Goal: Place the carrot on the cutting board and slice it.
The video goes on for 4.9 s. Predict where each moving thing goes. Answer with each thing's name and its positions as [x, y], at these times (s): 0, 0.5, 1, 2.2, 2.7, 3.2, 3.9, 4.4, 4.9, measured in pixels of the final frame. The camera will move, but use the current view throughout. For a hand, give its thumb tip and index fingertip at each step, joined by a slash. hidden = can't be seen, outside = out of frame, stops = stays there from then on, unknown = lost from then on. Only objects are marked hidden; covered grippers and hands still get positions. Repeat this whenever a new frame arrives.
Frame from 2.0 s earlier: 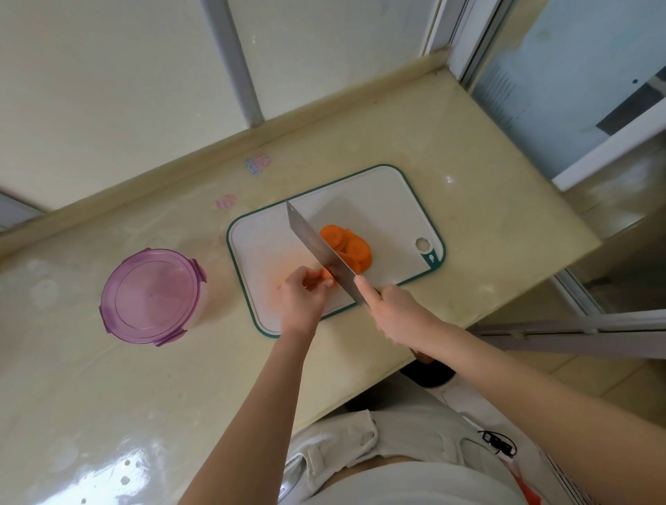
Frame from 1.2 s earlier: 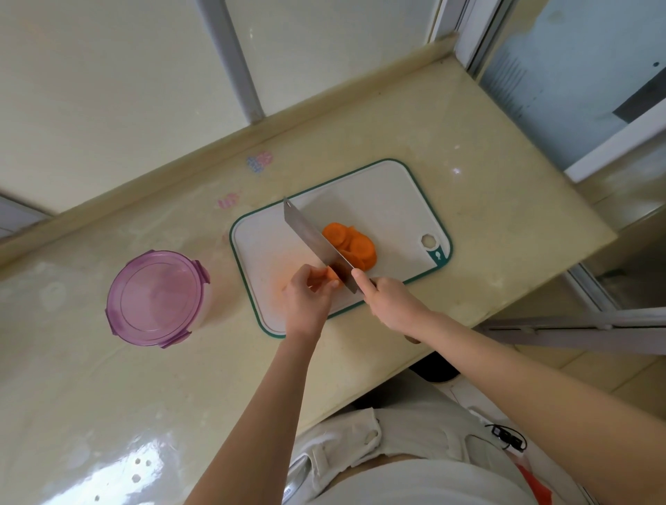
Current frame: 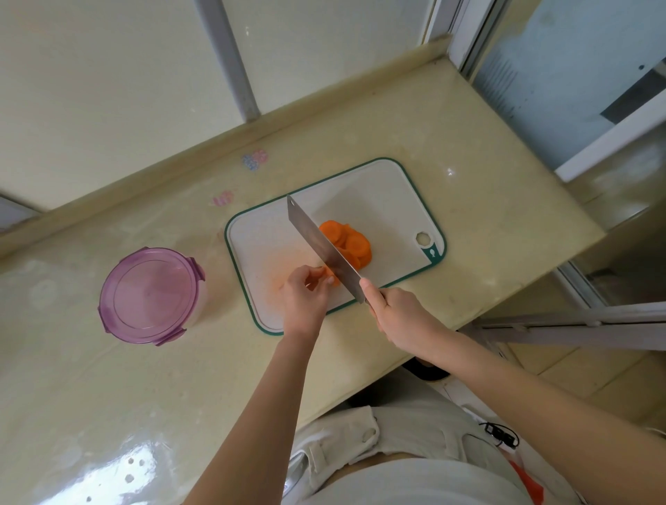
steel cleaver with wooden handle: [331, 255] [319, 240] [340, 267] [330, 251] [329, 255] [328, 254] [314, 241] [316, 248] [322, 255]
right hand: [359, 277]/[379, 320] [342, 253]/[358, 292] [367, 291]/[390, 332] [362, 278]/[382, 318] [358, 281]/[375, 323] [357, 279]/[377, 321] [340, 265]/[353, 305] [345, 275]/[359, 316] [348, 285]/[362, 324]

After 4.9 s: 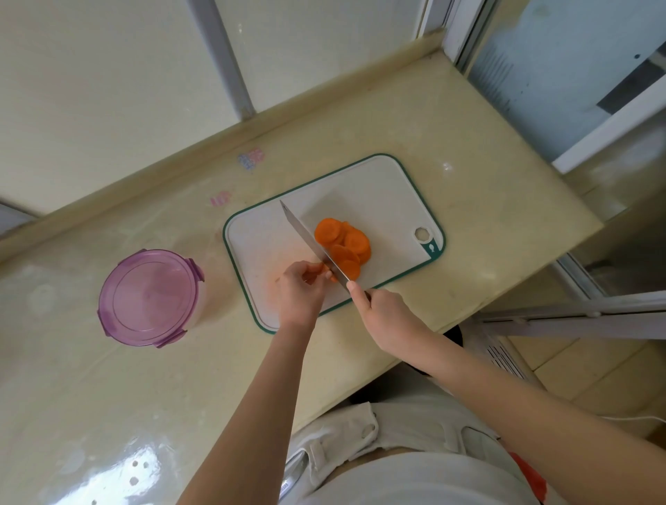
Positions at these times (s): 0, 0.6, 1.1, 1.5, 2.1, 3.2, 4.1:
steel cleaver with wooden handle: [322, 253] [310, 240] [323, 256] [325, 252] [326, 251] [342, 252] [348, 256]
orange carrot piece: [316, 274] [317, 276] [317, 276] [323, 275] [326, 279] [333, 272] [334, 273]
left hand: [326, 271]/[324, 266] [328, 271]/[325, 270] [325, 272]/[323, 267] [330, 274]/[325, 267] [328, 272]/[324, 266] [339, 278]/[334, 268] [337, 279]/[331, 268]
right hand: [348, 282]/[363, 321] [334, 261]/[344, 300] [348, 285]/[362, 317] [350, 270]/[368, 308] [351, 277]/[365, 315] [371, 279]/[384, 320] [376, 283]/[390, 325]

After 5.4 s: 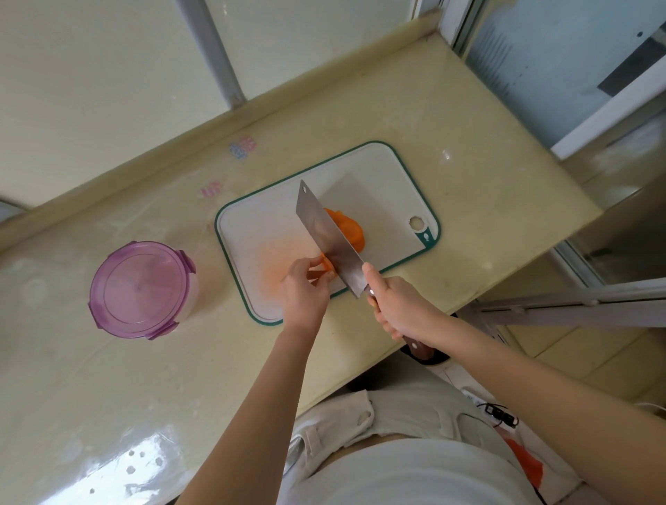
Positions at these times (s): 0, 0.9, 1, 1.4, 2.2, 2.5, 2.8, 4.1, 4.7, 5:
steel cleaver with wooden handle: [335, 244] [327, 244] [319, 239] [315, 228] [329, 238] [332, 238] [328, 235] [320, 227] [328, 240] [320, 232]
right hand: [361, 263]/[377, 303] [350, 265]/[366, 305] [343, 260]/[357, 300] [342, 252]/[356, 291] [358, 268]/[370, 308] [359, 268]/[372, 309] [355, 260]/[370, 302] [343, 245]/[353, 289] [353, 263]/[365, 309] [343, 253]/[353, 296]

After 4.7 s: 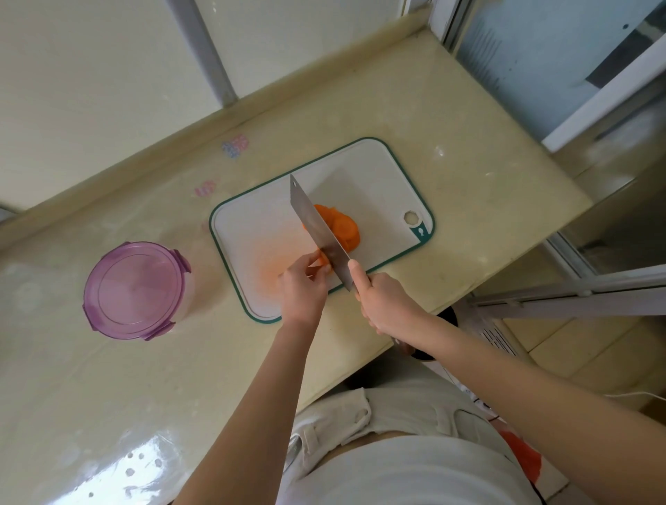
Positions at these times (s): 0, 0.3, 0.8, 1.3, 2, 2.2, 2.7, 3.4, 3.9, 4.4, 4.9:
steel cleaver with wooden handle: [324, 236] [315, 228] [327, 216] [345, 211] [349, 212] [350, 212] [333, 258] [363, 279] [389, 213] [368, 217] [326, 242]
orange carrot piece: [322, 259] [323, 263] [312, 265] [314, 261] [318, 252] [306, 264] [306, 273] [326, 269] [337, 267] [310, 271] [304, 268]
left hand: [324, 264]/[318, 250] [326, 267]/[324, 250] [304, 269]/[302, 252] [326, 253]/[313, 240] [307, 251]/[307, 239] [294, 262]/[294, 247] [278, 223]/[280, 214] [302, 228]/[300, 220] [345, 267]/[322, 253] [305, 262]/[302, 257] [315, 272]/[293, 258]
right hand: [349, 259]/[362, 304] [339, 248]/[350, 292] [355, 241]/[368, 281] [370, 240]/[380, 279] [374, 242]/[386, 282] [374, 244]/[388, 283] [361, 291]/[395, 298] [391, 309]/[428, 315] [409, 260]/[425, 294] [390, 261]/[403, 297] [357, 285]/[375, 316]

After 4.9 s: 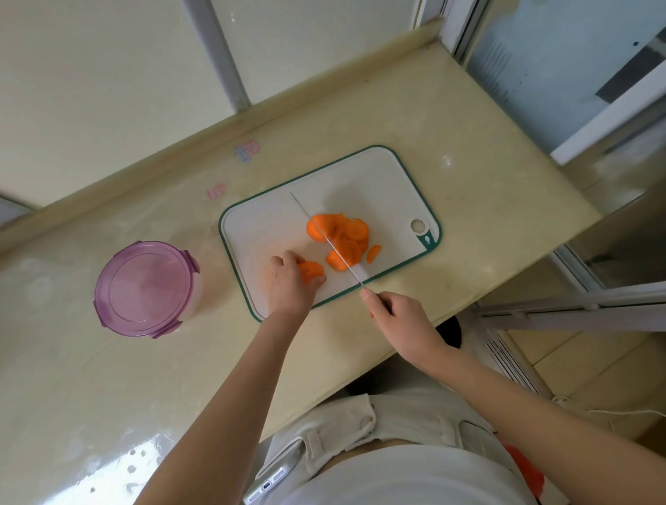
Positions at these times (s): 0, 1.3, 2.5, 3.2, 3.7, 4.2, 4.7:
steel cleaver with wooden handle: [333, 247] [298, 242] [294, 249] [300, 251] [295, 248] [289, 238] [297, 250]
left hand: [321, 276]/[299, 262] [299, 270]/[293, 273] stops
right hand: [362, 290]/[380, 322] [323, 270]/[344, 306] [322, 281]/[346, 316] [328, 272]/[351, 309] [323, 274]/[347, 308] [315, 259]/[339, 292] [323, 271]/[350, 307]

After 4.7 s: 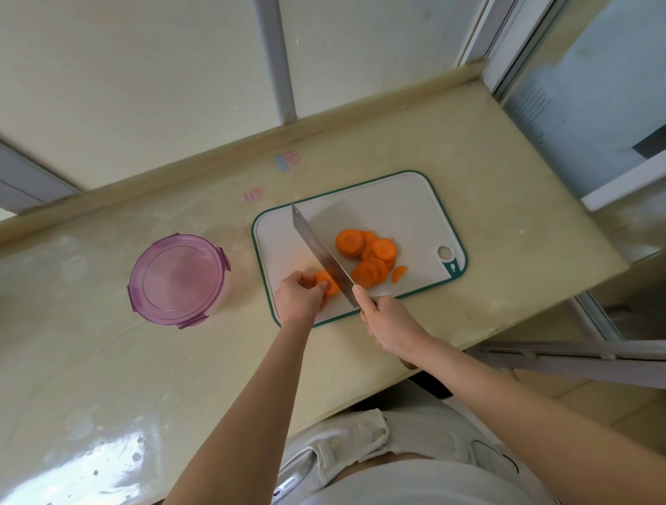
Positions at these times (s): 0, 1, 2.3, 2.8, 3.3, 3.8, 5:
steel cleaver with wooden handle: [329, 261] [322, 252] [319, 261] [319, 256] [320, 256] [322, 256] [310, 256]
right hand: [352, 285]/[374, 324] [346, 275]/[365, 309] [345, 290]/[367, 327] [343, 283]/[367, 316] [344, 277]/[366, 312] [345, 279]/[363, 313] [338, 285]/[362, 318]

